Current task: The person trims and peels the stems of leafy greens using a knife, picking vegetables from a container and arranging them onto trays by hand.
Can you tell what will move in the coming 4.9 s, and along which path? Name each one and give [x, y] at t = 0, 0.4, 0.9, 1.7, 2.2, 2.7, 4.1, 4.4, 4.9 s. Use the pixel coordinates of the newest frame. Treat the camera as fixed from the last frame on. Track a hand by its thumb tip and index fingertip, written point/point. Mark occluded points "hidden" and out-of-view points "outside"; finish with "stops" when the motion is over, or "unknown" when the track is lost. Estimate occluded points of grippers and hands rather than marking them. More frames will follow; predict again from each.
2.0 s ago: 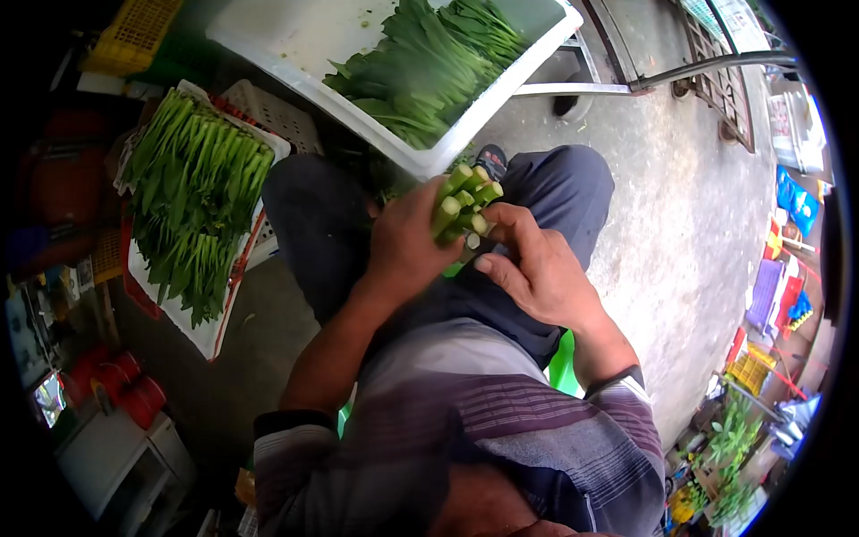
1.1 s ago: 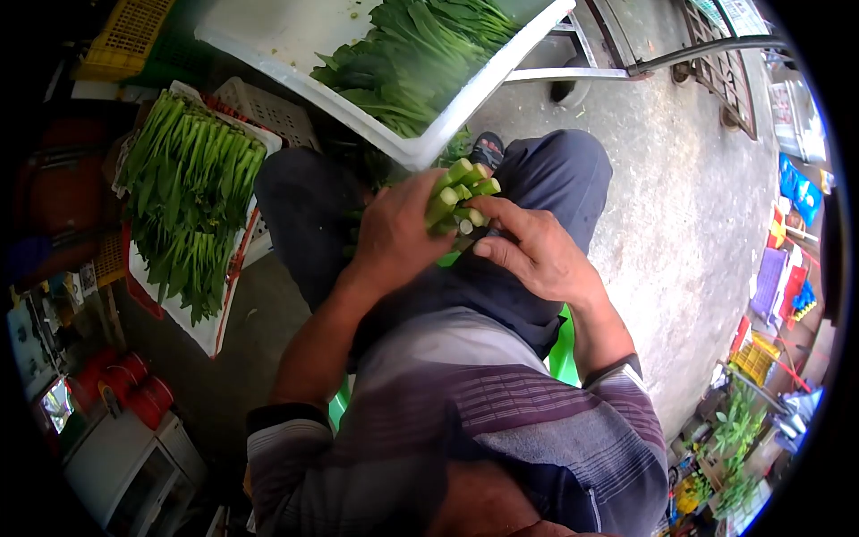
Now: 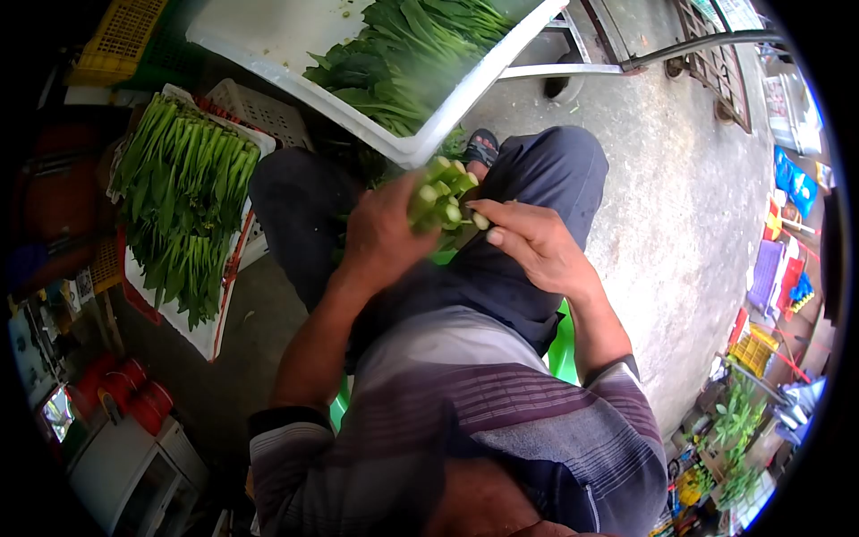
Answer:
bunch of leafy greens: [442, 201] [450, 191] [442, 205] [428, 240] [423, 256] stops
small knife with black and red handle: [467, 231] [478, 218] [479, 216] [486, 217] [474, 231] [478, 231] [477, 233] [481, 234] [486, 240]
left hand: [437, 226]/[423, 169] [450, 220]/[430, 165] [444, 234]/[426, 175] [440, 282]/[448, 217] [434, 291]/[446, 224] [437, 280]/[444, 216] [438, 279]/[449, 223] [434, 280]/[451, 227] [436, 281]/[450, 233]
right hand: [491, 233]/[477, 204] [454, 232]/[478, 194] [496, 210]/[492, 190] [479, 240]/[466, 179] [462, 243]/[449, 197] [462, 243]/[450, 199] [480, 249]/[473, 216] [485, 249]/[467, 219] [485, 258]/[467, 226]

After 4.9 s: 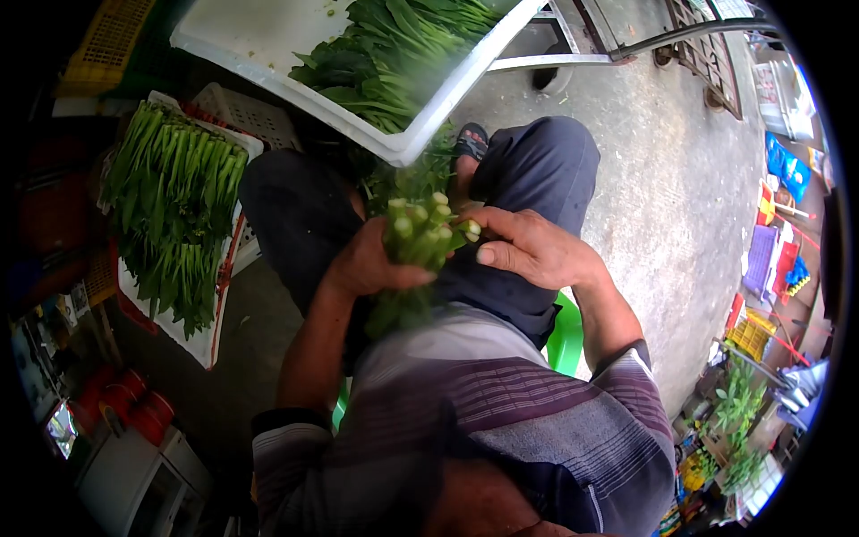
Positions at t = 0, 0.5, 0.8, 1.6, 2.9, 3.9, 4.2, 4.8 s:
bunch of leafy greens: [417, 250] [419, 249] [418, 251] [411, 275] stops
small knife with black and red handle: [481, 236] [479, 228] [486, 216] [469, 244] [466, 224] [475, 250] [463, 243] [459, 246]
left hand: [431, 280]/[444, 230] [430, 280]/[442, 228] [424, 284]/[441, 229] [400, 309]/[449, 248] [385, 308]/[444, 255] [376, 285]/[418, 229] [380, 286]/[426, 237] [392, 291]/[430, 246]
right hand: [480, 254]/[461, 222] [485, 240]/[463, 221] [492, 227]/[475, 203] [474, 263]/[443, 222] [480, 237]/[452, 212] [482, 265]/[453, 227] [468, 264]/[441, 222] [459, 263]/[445, 227]

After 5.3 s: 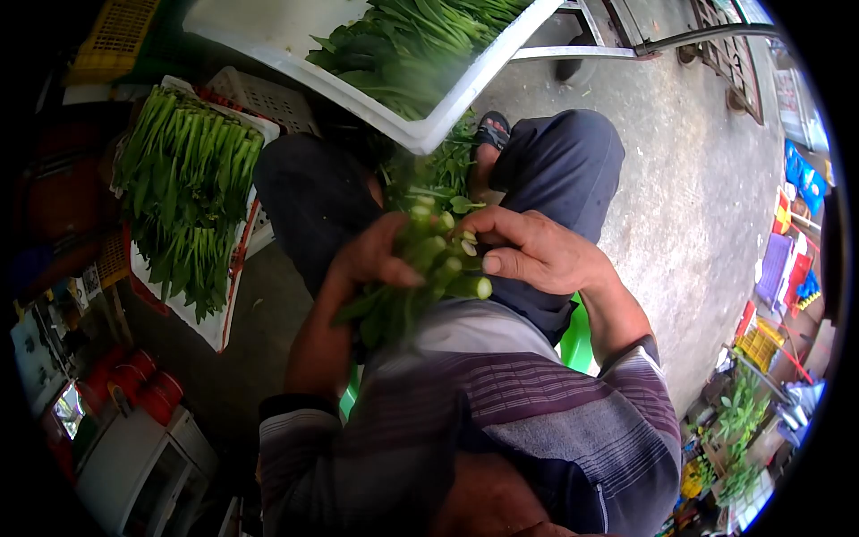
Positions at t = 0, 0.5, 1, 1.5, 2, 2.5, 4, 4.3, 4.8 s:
bunch of leafy greens: [424, 270] [426, 267] [427, 266] [418, 237] [419, 226] [422, 218] [426, 222] [428, 214] [430, 221]
small knife with black and red handle: [485, 244] [487, 245] [484, 240] [504, 206] [480, 201] [491, 203] [474, 185] [497, 192] [483, 180]
left hand: [412, 284]/[449, 238] [414, 282]/[447, 234] [416, 281]/[445, 235] [416, 241]/[421, 179] [439, 247]/[432, 177] [444, 239]/[437, 169] [418, 195]/[426, 164] [411, 194]/[417, 169] [419, 204]/[427, 172]
right hand: [484, 264]/[464, 233] [486, 266]/[461, 227] [483, 258]/[457, 223] [495, 214]/[501, 214] [456, 208]/[463, 196] [459, 197]/[465, 188] [448, 195]/[455, 178] [465, 185]/[465, 173] [459, 188]/[450, 169]

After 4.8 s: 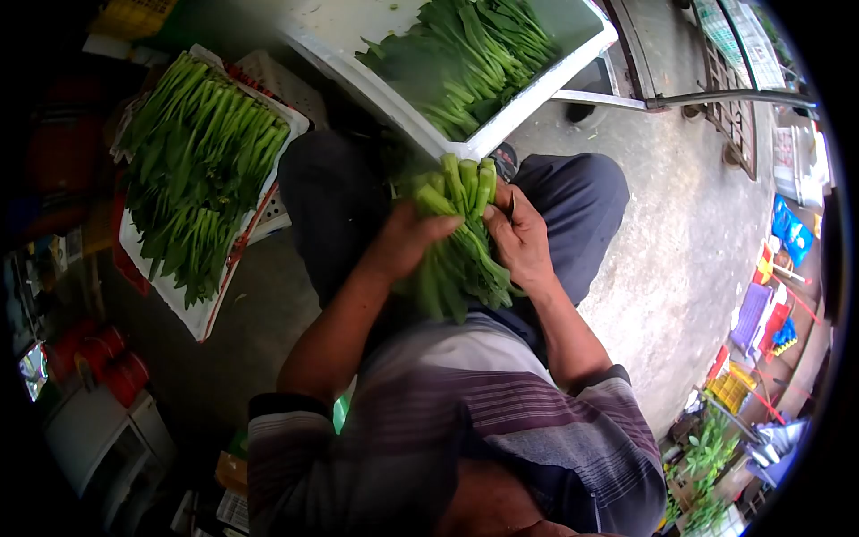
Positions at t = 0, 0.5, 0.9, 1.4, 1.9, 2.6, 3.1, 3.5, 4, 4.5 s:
bunch of leafy greens: [458, 238] [453, 241] [404, 235] [459, 241] [455, 241] [449, 248] [440, 247] [447, 251] [449, 255] [452, 262]
small knife with black and red handle: [510, 207] [511, 214] [582, 200] [530, 209] [516, 204] [517, 213] [530, 202] [549, 193] [502, 208] [504, 223]
left hand: [454, 221]/[462, 192] [439, 215]/[453, 190] [383, 215]/[414, 174] [449, 221]/[461, 177] [460, 223]/[468, 184] [463, 234]/[472, 190] [449, 226]/[463, 189] [467, 233]/[479, 197] [464, 231]/[472, 201] [468, 251]/[476, 219]
right hand: [487, 211]/[481, 192] [485, 218]/[486, 194] [548, 190]/[553, 165] [493, 215]/[483, 194] [496, 210]/[489, 197] [500, 218]/[508, 213] [524, 202]/[512, 186] [515, 202]/[515, 168] [483, 217]/[480, 176] [478, 233]/[479, 195]

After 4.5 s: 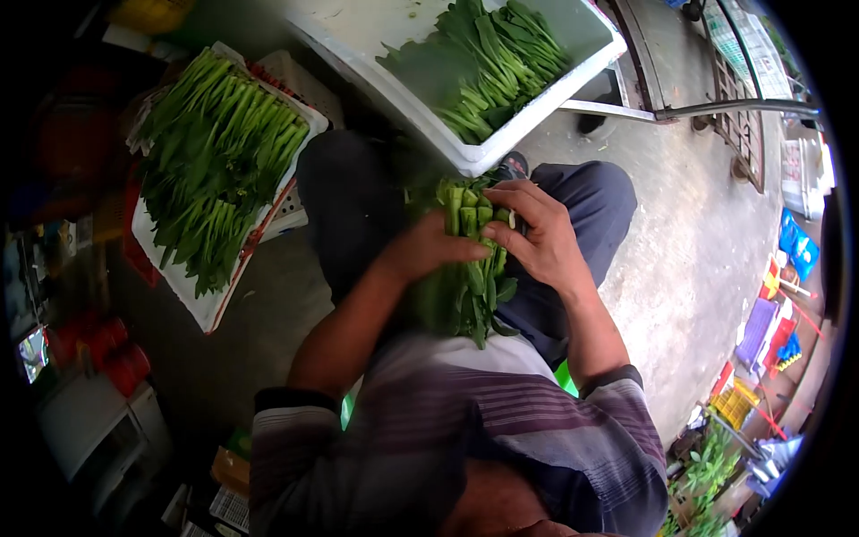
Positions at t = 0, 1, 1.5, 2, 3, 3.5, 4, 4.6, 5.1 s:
bunch of leafy greens: [464, 259] [466, 270] [430, 232] [317, 193] [176, 220] [172, 218] [185, 217] stops
small knife with black and red handle: [515, 223] [508, 219] [568, 203] [529, 230] [529, 231] [527, 236] [525, 225] [525, 255] [523, 242]
left hand: [480, 250]/[489, 220] [489, 262]/[506, 238] [425, 193]/[451, 153] [260, 170]/[289, 139] [190, 202]/[167, 179] [199, 207]/[170, 180] [188, 196]/[169, 186] [270, 74]/[263, 51] [501, 73]/[520, 53]
right hand: [490, 231]/[492, 195] [491, 230]/[482, 199] [553, 161]/[532, 148] [522, 170]/[501, 179] [520, 164]/[501, 179] [517, 168]/[505, 180] [516, 168]/[505, 178] [518, 207]/[497, 210] [509, 225]/[493, 219]

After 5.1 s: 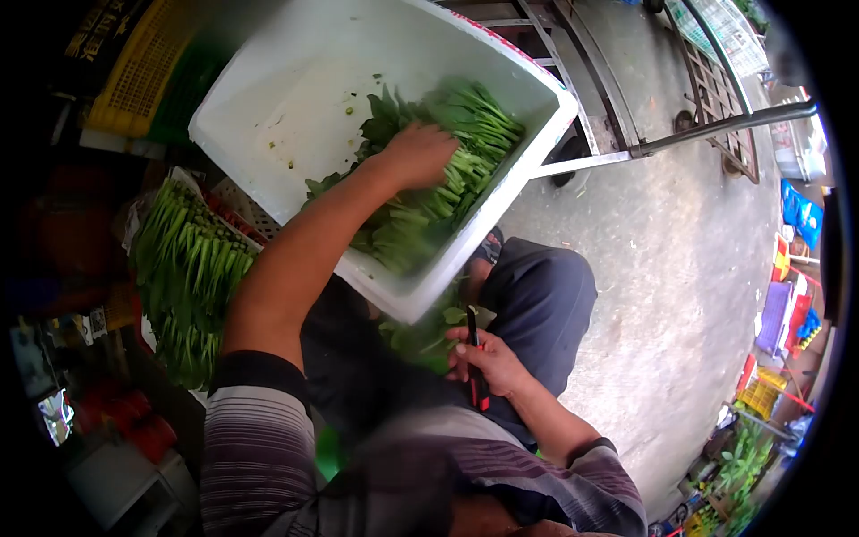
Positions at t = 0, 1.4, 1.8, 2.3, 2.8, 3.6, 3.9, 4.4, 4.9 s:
small knife with black and red handle: [475, 360] [492, 365] [495, 351] [440, 303] [452, 301] [459, 328] [492, 323] [484, 344] [435, 416]
bunch of leafy greens: [427, 181] [351, 275] [397, 368] [416, 373] [422, 368] [414, 387] [397, 386] [359, 370] [368, 370]
left hand: [440, 175]/[457, 145] [306, 228]/[367, 194] [348, 330]/[408, 304] [391, 358]/[417, 312] [400, 351]/[415, 313] [415, 368]/[427, 342] [379, 359]/[408, 327] [301, 328]/[345, 304] [311, 331]/[350, 310]
right hand: [458, 348]/[447, 338] [485, 339]/[468, 330] [461, 357]/[461, 350] [423, 321]/[442, 304] [437, 323]/[445, 310] [448, 344]/[454, 334] [469, 328]/[470, 322] [459, 351]/[456, 345] [422, 416]/[414, 408]

